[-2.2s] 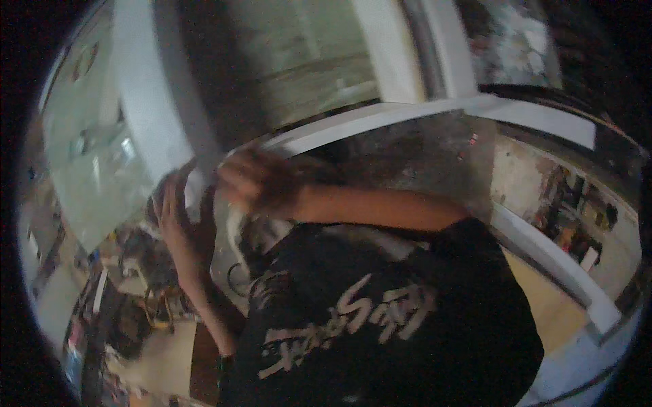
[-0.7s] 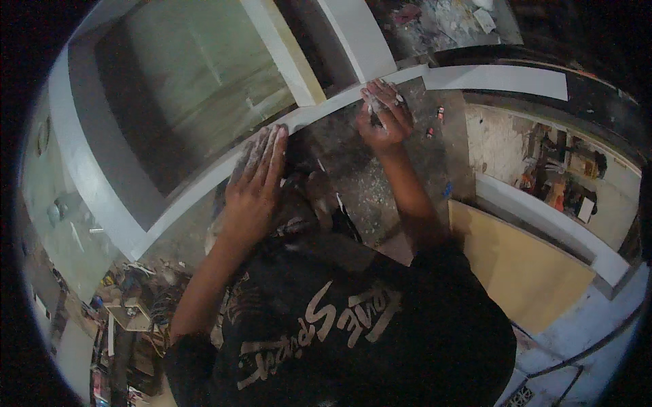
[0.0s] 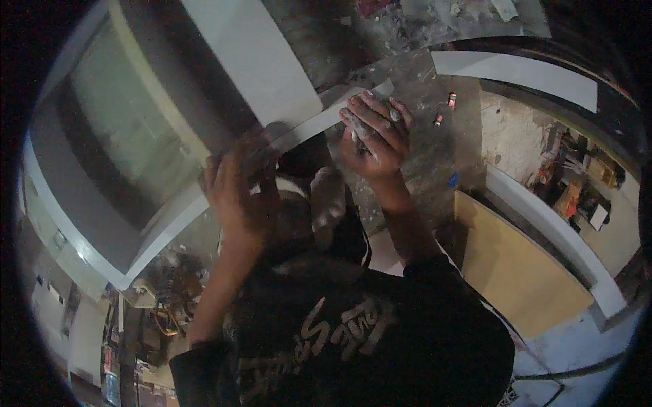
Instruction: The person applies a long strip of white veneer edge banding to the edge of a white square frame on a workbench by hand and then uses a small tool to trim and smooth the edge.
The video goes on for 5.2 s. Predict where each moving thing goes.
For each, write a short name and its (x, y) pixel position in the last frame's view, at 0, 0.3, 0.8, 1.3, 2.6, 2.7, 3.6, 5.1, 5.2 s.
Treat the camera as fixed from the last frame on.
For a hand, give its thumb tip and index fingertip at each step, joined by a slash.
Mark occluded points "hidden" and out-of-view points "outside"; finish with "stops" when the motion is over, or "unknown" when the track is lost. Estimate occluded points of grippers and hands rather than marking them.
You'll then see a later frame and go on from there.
white edge banding strip: (250, 158) (250, 173) (276, 174) (268, 173) (250, 174) (251, 176) (270, 162) (265, 167) (266, 166)
left hand: (262, 166)/(254, 142) (266, 162)/(241, 142) (274, 147)/(237, 118) (316, 115)/(278, 67) (331, 145)/(323, 88) (327, 141)/(313, 86) (272, 167)/(232, 153) (263, 171)/(230, 157) (262, 170)/(230, 155)
right hand: (354, 123)/(346, 115) (361, 121)/(354, 116) (364, 100)/(366, 93) (366, 97)/(365, 91) (383, 110)/(398, 117) (383, 106)/(399, 115) (381, 92)/(384, 101) (406, 110)/(417, 111) (396, 99)/(408, 108)

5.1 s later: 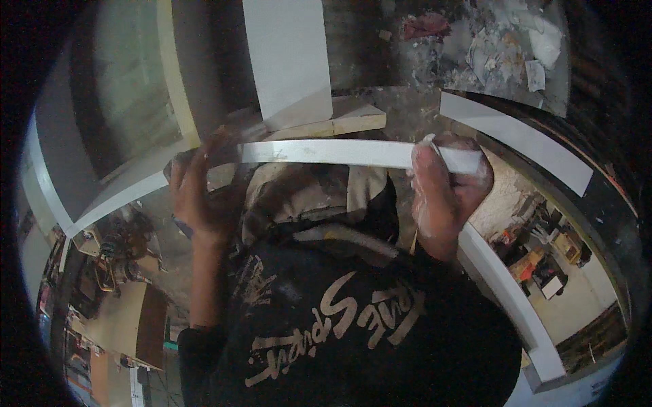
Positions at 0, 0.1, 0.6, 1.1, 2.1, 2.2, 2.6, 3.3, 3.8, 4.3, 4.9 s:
white edge banding strip: (244, 154) (246, 153) (249, 163) (250, 157) (248, 141) (256, 135) (222, 139) (201, 143) stops
left hand: (243, 159)/(214, 134) (242, 158)/(215, 131) (232, 160)/(212, 136) (250, 160)/(230, 138) (277, 135)/(221, 56) (299, 125)/(246, 28) (356, 110)/(362, 11) (388, 116)/(370, 40) (230, 157)/(162, 123) (179, 180)/(157, 153) (192, 200)/(150, 176)
right hand: (418, 151)/(427, 154) (408, 133)/(416, 146) (385, 123)/(390, 128) (379, 119)/(387, 114) (369, 119)/(408, 73) (379, 116)/(406, 78) (430, 67)/(442, 57) outside outside unknown

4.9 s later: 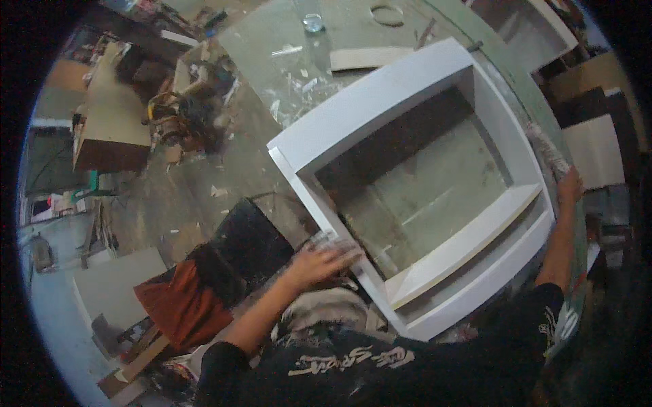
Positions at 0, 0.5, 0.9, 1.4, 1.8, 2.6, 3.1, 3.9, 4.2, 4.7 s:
cloth-wrapped block: (550, 155) (507, 350) (365, 249) (324, 175) (310, 152) (334, 182) (387, 277) (429, 384) (434, 340) (429, 348)
left hand: (340, 280)/(356, 253) (297, 173)/(285, 147) (287, 162)/(291, 145) (291, 158)/(301, 149) (291, 157)/(299, 148) (297, 154)/(309, 144) (322, 234)/(349, 228) (334, 228)/(353, 227) (333, 220)/(354, 218) (328, 219)/(348, 219)
right hand: (563, 175)/(571, 167) (479, 341)/(494, 347) (342, 262)/(379, 259) (283, 193)/(310, 191) (265, 192)/(292, 182) (292, 216)/(312, 203) (341, 300)/(361, 289) (391, 383)/(412, 386) (388, 343)/(410, 344) (383, 353)/(404, 356)

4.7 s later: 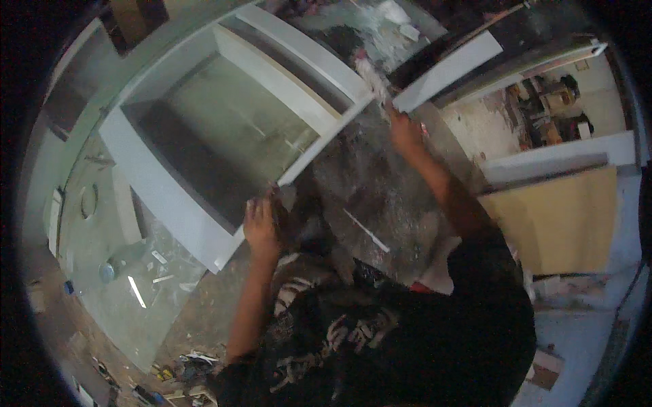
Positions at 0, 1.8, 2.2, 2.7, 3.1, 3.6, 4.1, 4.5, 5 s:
cloth-wrapped block: (375, 85) (233, 248) (282, 172) (386, 86) (398, 157) (337, 199) (249, 262) (191, 366) (98, 319)
left hand: (276, 212)/(268, 191) (227, 258)/(209, 250) (239, 244)/(225, 229) (227, 261)/(219, 248) (225, 271)/(218, 256) (241, 252)/(205, 264) (230, 248)/(188, 248) (156, 383)/(152, 392) outside
right hand: (395, 125)/(391, 105) (275, 271)/(264, 240) (322, 215)/(308, 188) (404, 128)/(400, 106) (402, 162)/(402, 146) (340, 209)/(326, 200) (272, 261)/(257, 257) (213, 355)/(202, 352) (118, 330)/(115, 314)

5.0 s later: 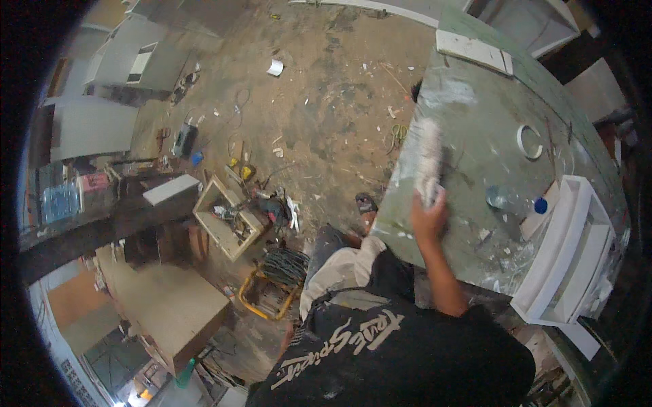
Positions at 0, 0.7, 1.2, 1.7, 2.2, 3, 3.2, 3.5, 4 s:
cloth-wrapped block: (428, 163) (456, 186) stops
left hand: (298, 317)/(292, 317) (224, 90)/(226, 91) (283, 78)/(282, 78) (343, 10)/(341, 11) (441, 9)/(443, 11) (529, 55)/(525, 55) (544, 69)/(540, 68) (603, 131)/(601, 135) (616, 229)/(619, 234)
right hand: (417, 194)/(435, 188) (384, 197)/(417, 207) (430, 56)/(460, 60) (475, 30)/(495, 38) (486, 46)/(496, 60) (587, 109)/(593, 115) (587, 117)/(591, 124) (608, 136)/(609, 140) (621, 184)/(620, 188)

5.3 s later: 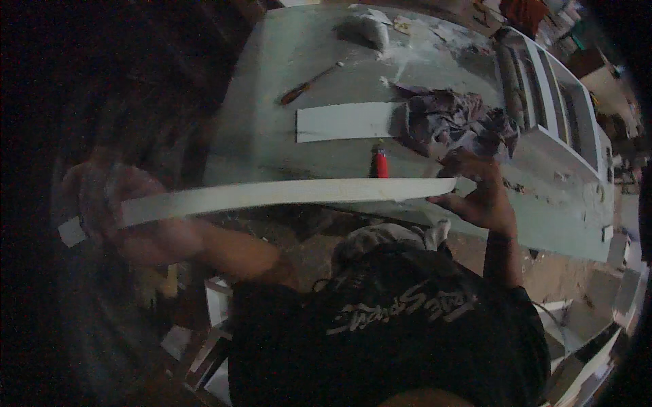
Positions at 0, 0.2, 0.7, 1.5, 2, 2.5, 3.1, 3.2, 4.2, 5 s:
long curling white edge banding strip: (285, 191) (319, 176) (435, 148) (532, 228) (599, 251) (614, 259) (620, 254) (621, 250) (633, 173) (611, 119)
left hand: (88, 217)/(74, 205) (97, 180)/(86, 155) (163, 47)/(176, 27) outside (611, 181)/(602, 142) (601, 208)/(603, 200) (626, 223)/(630, 217) (629, 221)/(634, 217) unknown
right hand: (435, 197)/(445, 177) (465, 208)/(481, 191) (545, 238)/(547, 235) (589, 331)/(581, 329) (606, 302)/(601, 301) (624, 287)/(624, 281) (630, 278)/(629, 275) (630, 273)/(630, 272) unknown

